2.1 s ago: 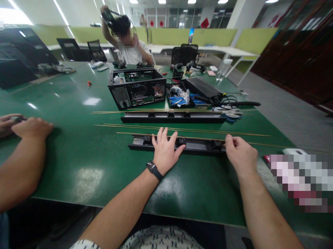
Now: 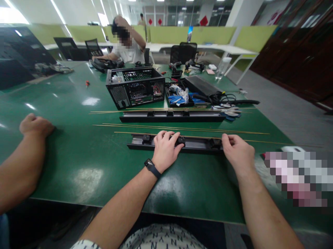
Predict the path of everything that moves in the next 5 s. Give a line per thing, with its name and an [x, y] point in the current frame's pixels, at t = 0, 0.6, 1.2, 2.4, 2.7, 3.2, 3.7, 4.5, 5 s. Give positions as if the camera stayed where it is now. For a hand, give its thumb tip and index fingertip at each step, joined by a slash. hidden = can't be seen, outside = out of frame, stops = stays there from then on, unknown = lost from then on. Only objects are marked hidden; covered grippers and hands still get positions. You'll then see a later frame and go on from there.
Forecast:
left hand: [181, 144]/[179, 134] [180, 143]/[180, 134] [181, 144]/[180, 135] [185, 147]/[180, 132] [185, 147]/[182, 133] [179, 142]/[178, 130] [174, 140]/[177, 129] [169, 142]/[176, 126] [170, 142]/[177, 126]

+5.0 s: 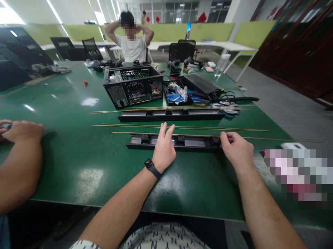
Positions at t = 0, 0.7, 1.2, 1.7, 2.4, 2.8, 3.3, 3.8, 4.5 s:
thin brass rod: [216, 137] [216, 137] [215, 137] [213, 137] [213, 137] [213, 137] [212, 136] [210, 136] [207, 136]
left hand: [169, 141]/[175, 125] [169, 143]/[178, 127] [170, 144]/[178, 127] [172, 142]/[179, 128] [173, 140]/[177, 128] [175, 141]/[179, 131] [179, 143]/[181, 133] stops

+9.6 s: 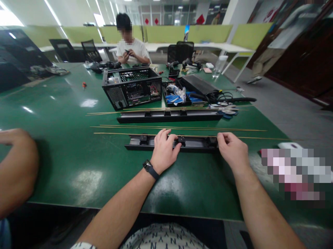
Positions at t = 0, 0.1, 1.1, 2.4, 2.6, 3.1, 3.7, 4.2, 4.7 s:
thin brass rod: [198, 136] [198, 136] [198, 136] [194, 136] [194, 136] [194, 136] stops

